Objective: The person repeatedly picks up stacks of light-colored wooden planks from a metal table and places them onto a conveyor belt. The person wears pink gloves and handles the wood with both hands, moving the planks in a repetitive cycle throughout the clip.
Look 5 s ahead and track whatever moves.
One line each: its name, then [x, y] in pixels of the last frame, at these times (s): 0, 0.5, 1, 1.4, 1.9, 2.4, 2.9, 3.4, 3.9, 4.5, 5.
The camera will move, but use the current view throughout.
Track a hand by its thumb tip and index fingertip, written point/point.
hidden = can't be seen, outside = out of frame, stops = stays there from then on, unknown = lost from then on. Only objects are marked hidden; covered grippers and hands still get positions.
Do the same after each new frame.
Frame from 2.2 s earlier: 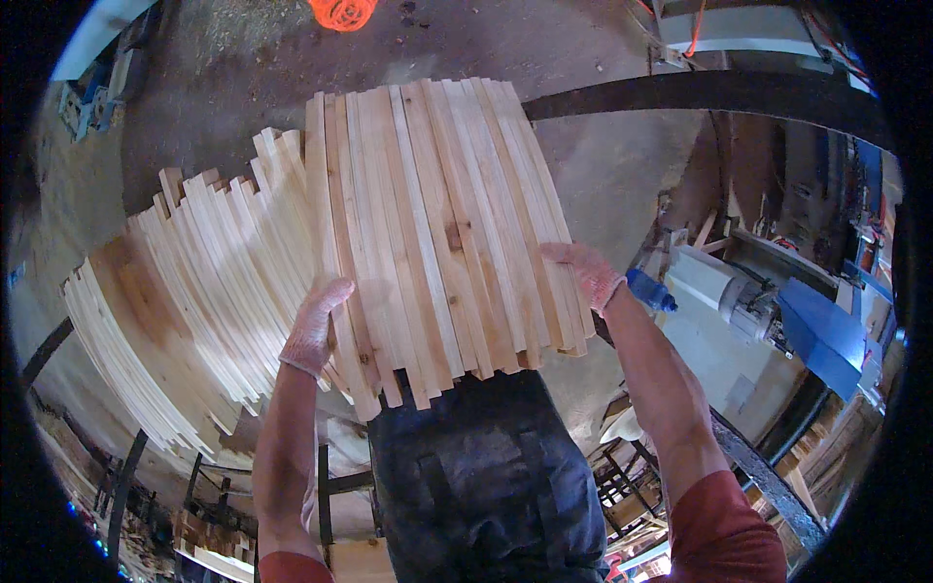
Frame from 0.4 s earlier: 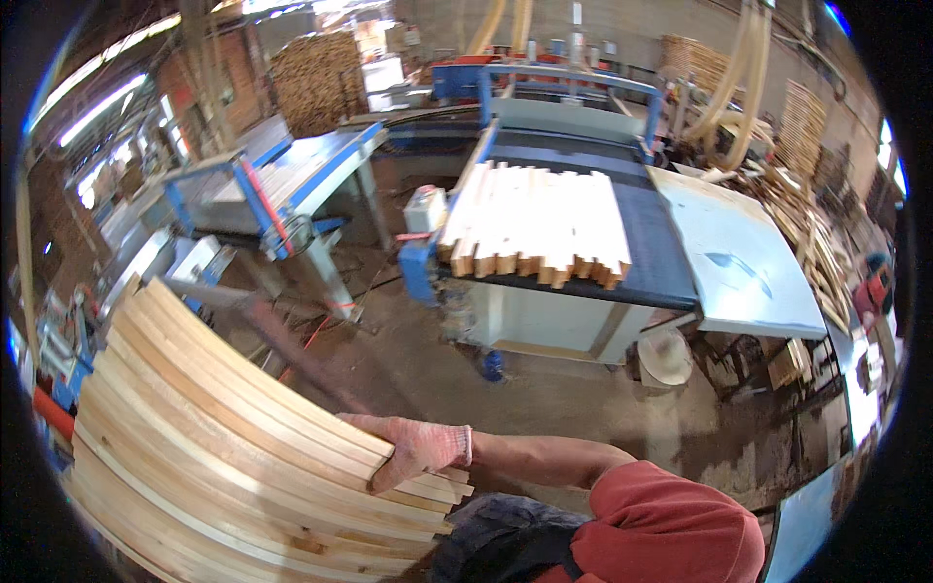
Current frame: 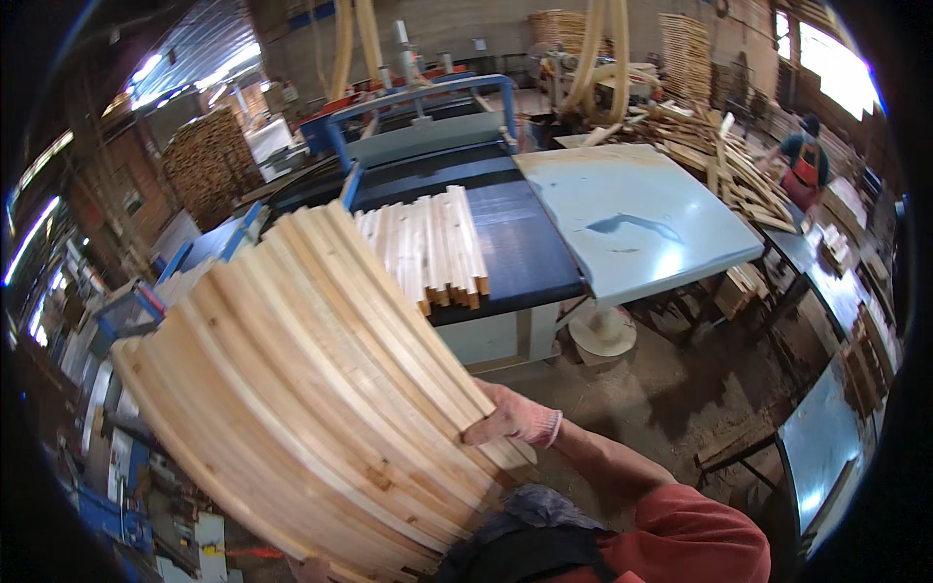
bundle of pale wooden planks: [313, 401] [542, 274] [585, 252] [564, 233] [557, 235] [525, 234] [509, 229] [502, 232] stops
single wide wooden plank: [189, 469] [456, 268] [520, 247] [511, 228] [482, 215] [423, 220] [434, 235] [434, 235] [434, 235] [426, 234] [447, 230]
small bundle of wooden planks: hidden hidden hidden hidden hidden hidden [566, 223] [595, 226] [607, 223] stops
left hand: [323, 535]/[303, 511] [469, 343]/[465, 315] [534, 255]/[528, 266] [528, 233]/[521, 249] [495, 232]/[490, 243] [440, 236]/[419, 240] [538, 251]/[515, 232] [535, 253]/[518, 233] [362, 309]/[358, 310] [299, 295]/[267, 286] [295, 290]/[272, 278]
right hand: [463, 442]/[442, 385] [624, 318]/[615, 309] [637, 261]/[635, 268] [610, 223]/[611, 232] [593, 215]/[605, 222] [561, 220]/[571, 218] [553, 214]/[565, 195] [586, 217]/[596, 190] [504, 243]/[506, 222] [442, 259]/[446, 228] [453, 242]/[449, 243]

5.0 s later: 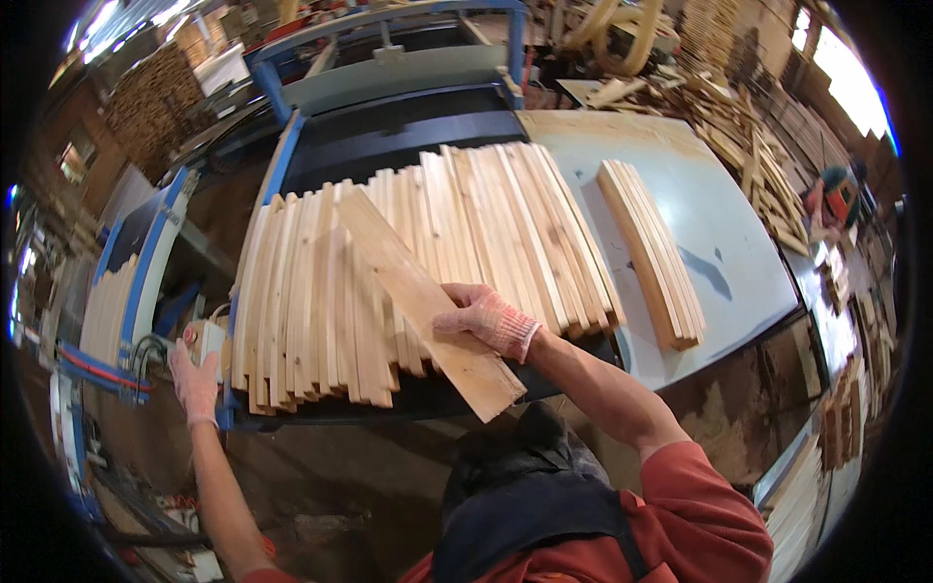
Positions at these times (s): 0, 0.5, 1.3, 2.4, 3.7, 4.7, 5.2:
single wide wooden plank: [423, 299] [528, 243] [793, 364] [812, 421] [861, 409] stops
left hand: [210, 357]/[179, 340] [525, 392]/[519, 360] [740, 428]/[730, 412] [785, 363]/[782, 374] [801, 355]/[796, 363] [765, 377]/[762, 384] [744, 408]/[738, 416]
right hand: [434, 323]/[425, 305] [524, 303]/[525, 261] [764, 369]/[786, 345] [782, 440]/[773, 443] [853, 416]/[844, 424] [789, 428]/[788, 434] [766, 516]/[760, 524]

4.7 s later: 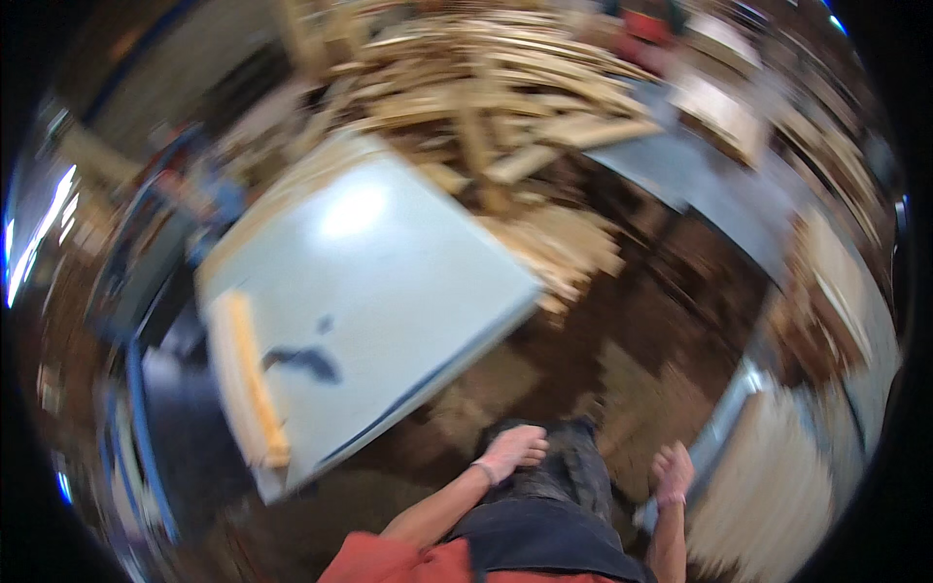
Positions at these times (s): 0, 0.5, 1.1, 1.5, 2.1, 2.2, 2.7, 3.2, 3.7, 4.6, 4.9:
bundle of pale wooden planks: [758, 488] [758, 488] [758, 488] [758, 488] [728, 478] [725, 477] [693, 490] [652, 481] [536, 413] [399, 319] [388, 318]
left hand: [539, 430]/[542, 437] [550, 457]/[548, 466] [660, 473]/[658, 464] [702, 453]/[692, 443] [719, 414]/[708, 416] [719, 417]/[707, 422] [670, 456]/[665, 455] [593, 480]/[598, 459] [399, 461]/[416, 420] [313, 346]/[306, 344] [267, 366]/[236, 354]
right hand: [679, 445]/[679, 455] [684, 554]/[688, 555] [728, 582]/outside [736, 575]/outside [755, 530]/[756, 528] [755, 532]/[754, 531] [709, 547]/[705, 541] [707, 532]/[696, 517] [670, 454]/[657, 432] [474, 253]/[476, 256] [448, 254]/[452, 255]

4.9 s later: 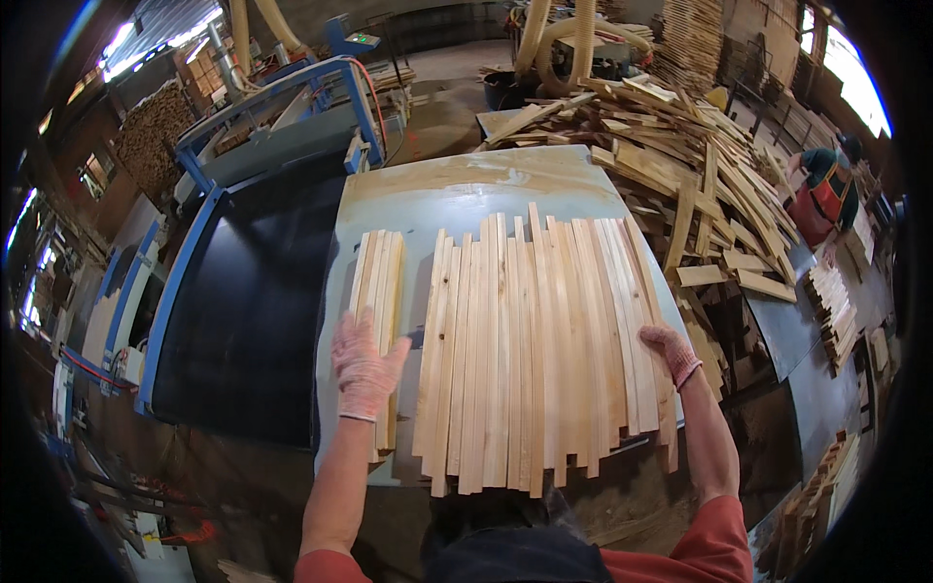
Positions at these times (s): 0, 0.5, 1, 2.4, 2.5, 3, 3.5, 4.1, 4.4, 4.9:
small bundle of wooden planks: [373, 338] [283, 348] [193, 344] hidden hidden hidden hidden hidden hidden hidden
bundle of pale wooden planks: [536, 347] [388, 349] [257, 351] [239, 302] stops
left hand: [402, 344]/[365, 309] [271, 358]/[256, 342] [185, 359]/[175, 348] [231, 469]/[264, 476] [286, 509]/[311, 511] [296, 522]/[301, 530] [314, 525]/[331, 531] [348, 581]/[358, 575] outside outside
right hand: [645, 329]/[642, 330] [479, 331]/[484, 320] [285, 340]/[302, 329] [284, 491]/[284, 488] [343, 514]/[344, 508] [457, 580]/[457, 581] [403, 421]/[410, 425] [298, 474]/[298, 472] [282, 490]/[285, 492] [239, 514]/[244, 511]

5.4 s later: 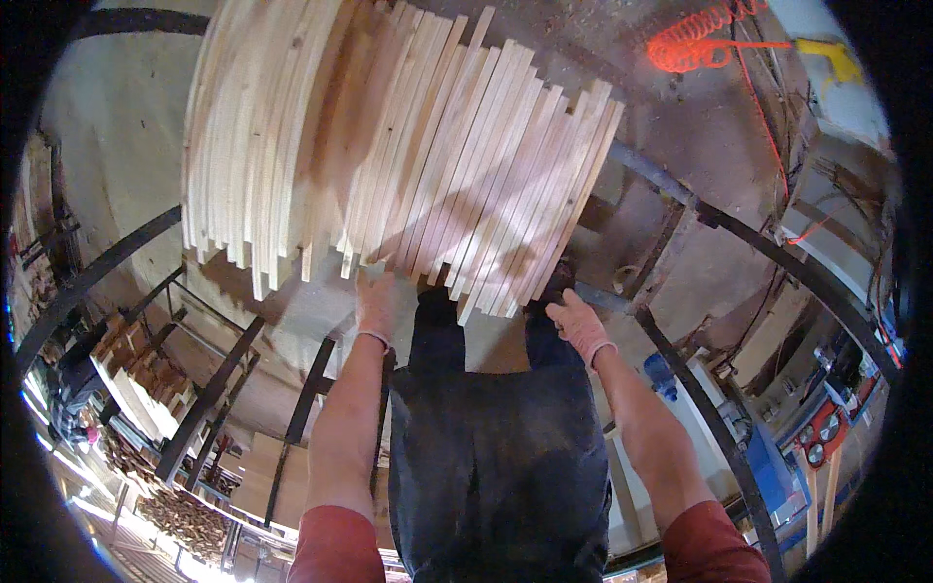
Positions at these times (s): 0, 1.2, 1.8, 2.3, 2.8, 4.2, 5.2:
bundle of pale wooden planks: [474, 168] [496, 174] [520, 182] [567, 206] [692, 582] outside outside
left hand: [390, 273]/[379, 263] [400, 193]/[385, 179] [418, 193]/[421, 182] [362, 259]/[355, 218] outside/[291, 550] outside outside
right hand: [548, 312]/[551, 300] [579, 204]/[574, 207] [581, 225]/[566, 221] [638, 313]/[630, 298] [666, 568]/[700, 501] outside outside

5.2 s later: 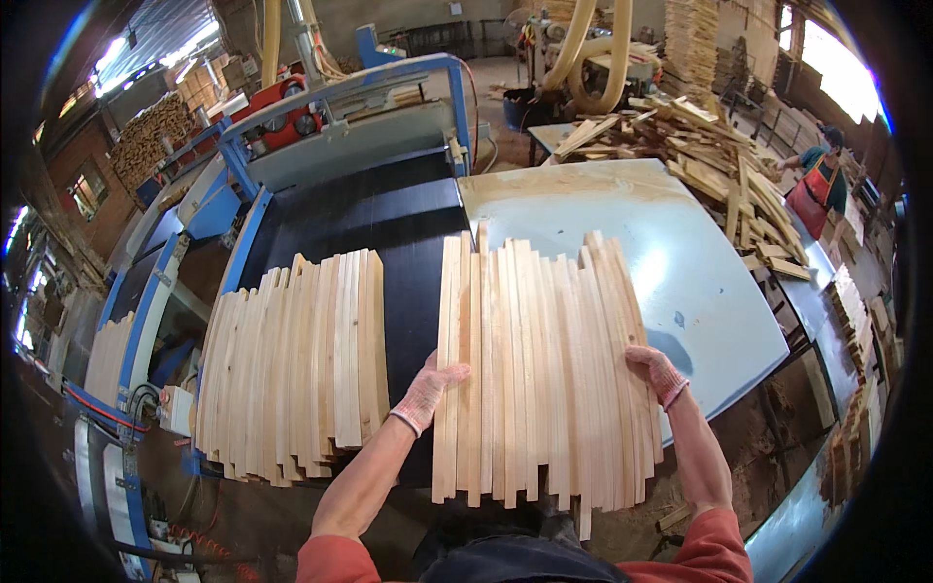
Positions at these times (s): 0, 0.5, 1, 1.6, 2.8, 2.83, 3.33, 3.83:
bundle of pale wooden planks: [542, 372] [494, 352] [488, 348] [483, 346] [443, 352] stops
small bundle of wooden planks: hidden hidden hidden hidden [583, 323] [582, 325] [559, 322] [561, 349]
left hand: [469, 369]/[463, 351] [422, 343]/[390, 326] [495, 370]/[474, 337] [499, 368]/[473, 332] [238, 413]/[213, 393] [226, 415]/[200, 396] [190, 424]/[163, 414] [181, 423]/[161, 408]
right hand: [630, 349]/[623, 352] [566, 311]/[564, 316] [542, 312]/[567, 291] [499, 329]/[520, 286] [524, 339]/[534, 326] [522, 340]/[532, 327] [541, 367]/[550, 338] [539, 423]/[550, 401]

